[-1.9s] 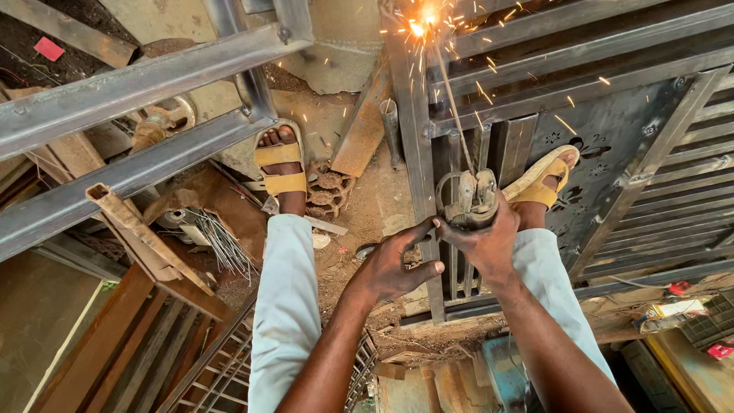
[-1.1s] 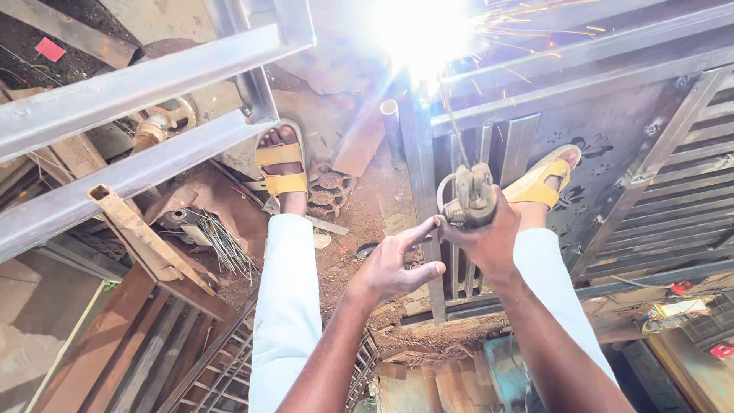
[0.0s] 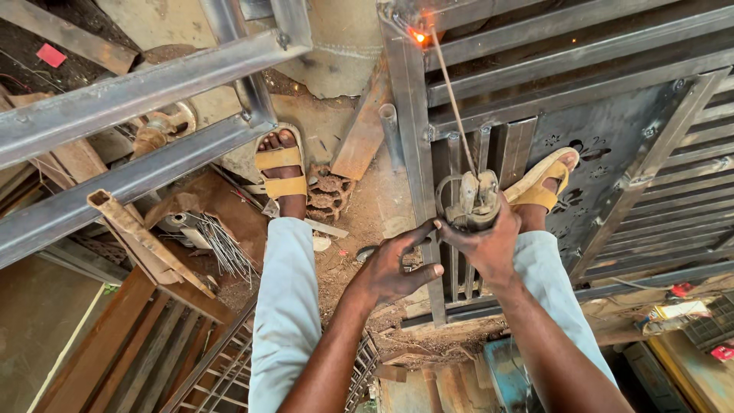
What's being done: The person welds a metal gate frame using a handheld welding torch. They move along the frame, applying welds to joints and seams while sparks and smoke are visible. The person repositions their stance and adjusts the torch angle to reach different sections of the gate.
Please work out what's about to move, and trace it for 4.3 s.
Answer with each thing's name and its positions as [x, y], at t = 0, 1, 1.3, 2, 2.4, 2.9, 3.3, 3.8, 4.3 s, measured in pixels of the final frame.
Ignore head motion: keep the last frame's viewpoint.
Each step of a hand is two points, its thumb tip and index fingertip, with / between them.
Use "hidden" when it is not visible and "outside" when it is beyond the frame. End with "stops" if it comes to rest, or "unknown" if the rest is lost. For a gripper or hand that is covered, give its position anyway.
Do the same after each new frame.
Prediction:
welding electrode holder with rod: [476, 201] [628, 215] [666, 217] [446, 307] [412, 307] [475, 357] outside [409, 380] [418, 378]
left hand: [443, 275]/[430, 221] [446, 247]/[432, 220] [434, 251]/[427, 226] [387, 275]/[390, 255] [266, 289]/[276, 266] [343, 322]/[346, 301] [370, 322]/[370, 292] [342, 323]/[336, 296] [443, 376]/[448, 356]
right hand: [440, 222]/[468, 192] [562, 225]/[600, 198] [595, 221]/[633, 205] [425, 317]/[455, 297] [382, 328]/[430, 296] [457, 384]/[474, 356] outside [400, 386]/[410, 382] [414, 382]/[420, 376]

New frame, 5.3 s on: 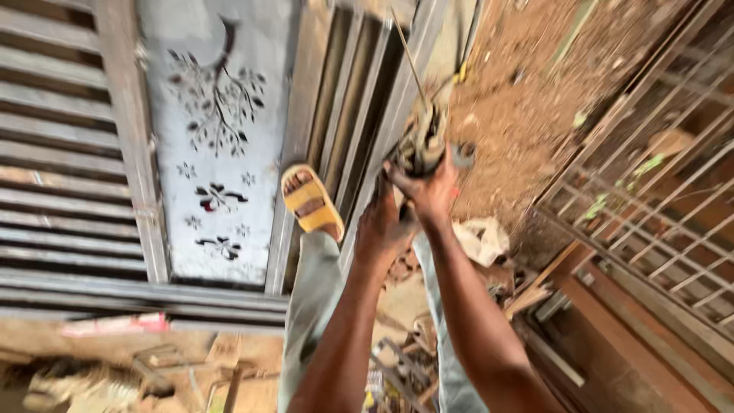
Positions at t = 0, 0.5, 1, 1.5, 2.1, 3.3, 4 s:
welding electrode holder with rod: [424, 142] [366, 101] [359, 92] stops
left hand: [416, 209]/[384, 167] [401, 169]/[342, 148] [395, 152]/[331, 130] [395, 156]/[336, 140] [397, 154]/[336, 132] [390, 155]/[338, 132] [387, 151]/[337, 128]
right hand: [389, 169]/[423, 141] [342, 133]/[366, 109] [335, 122]/[361, 95] [337, 124]/[363, 100] [339, 120]/[367, 100] [337, 121]/[365, 100] [336, 121]/[364, 94]

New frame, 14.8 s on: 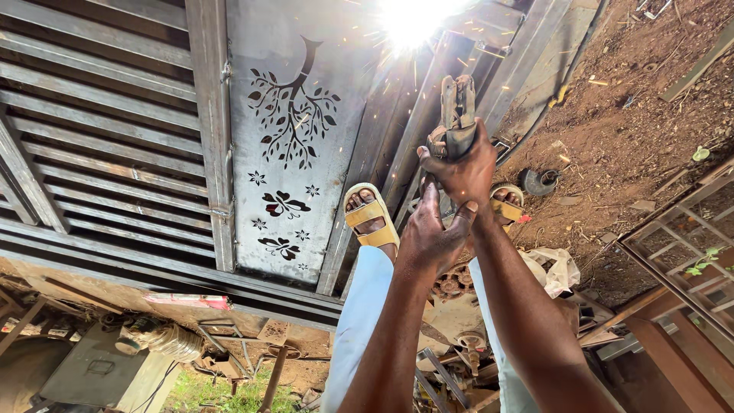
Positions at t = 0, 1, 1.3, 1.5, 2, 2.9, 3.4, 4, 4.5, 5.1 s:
welding electrode holder with rod: [458, 117] [459, 115] [458, 115] [459, 113] [511, 149] [532, 130] [533, 129] [535, 126] [536, 122] [543, 132]
left hand: [475, 207]/[428, 177] [473, 211]/[438, 180] [479, 205]/[431, 173] [475, 212]/[441, 180] [481, 216]/[440, 179] [493, 235]/[460, 202] [496, 238]/[463, 202] [500, 237]/[463, 200] [497, 234]/[461, 201] [497, 233]/[467, 199]
right hand: [422, 150]/[452, 129] [423, 152]/[452, 126] [423, 148]/[454, 126] [426, 148]/[467, 119] [465, 168]/[496, 153] [492, 149]/[526, 134] [495, 148]/[528, 131] [500, 144]/[537, 124] [495, 142]/[534, 124] [505, 149]/[536, 131]

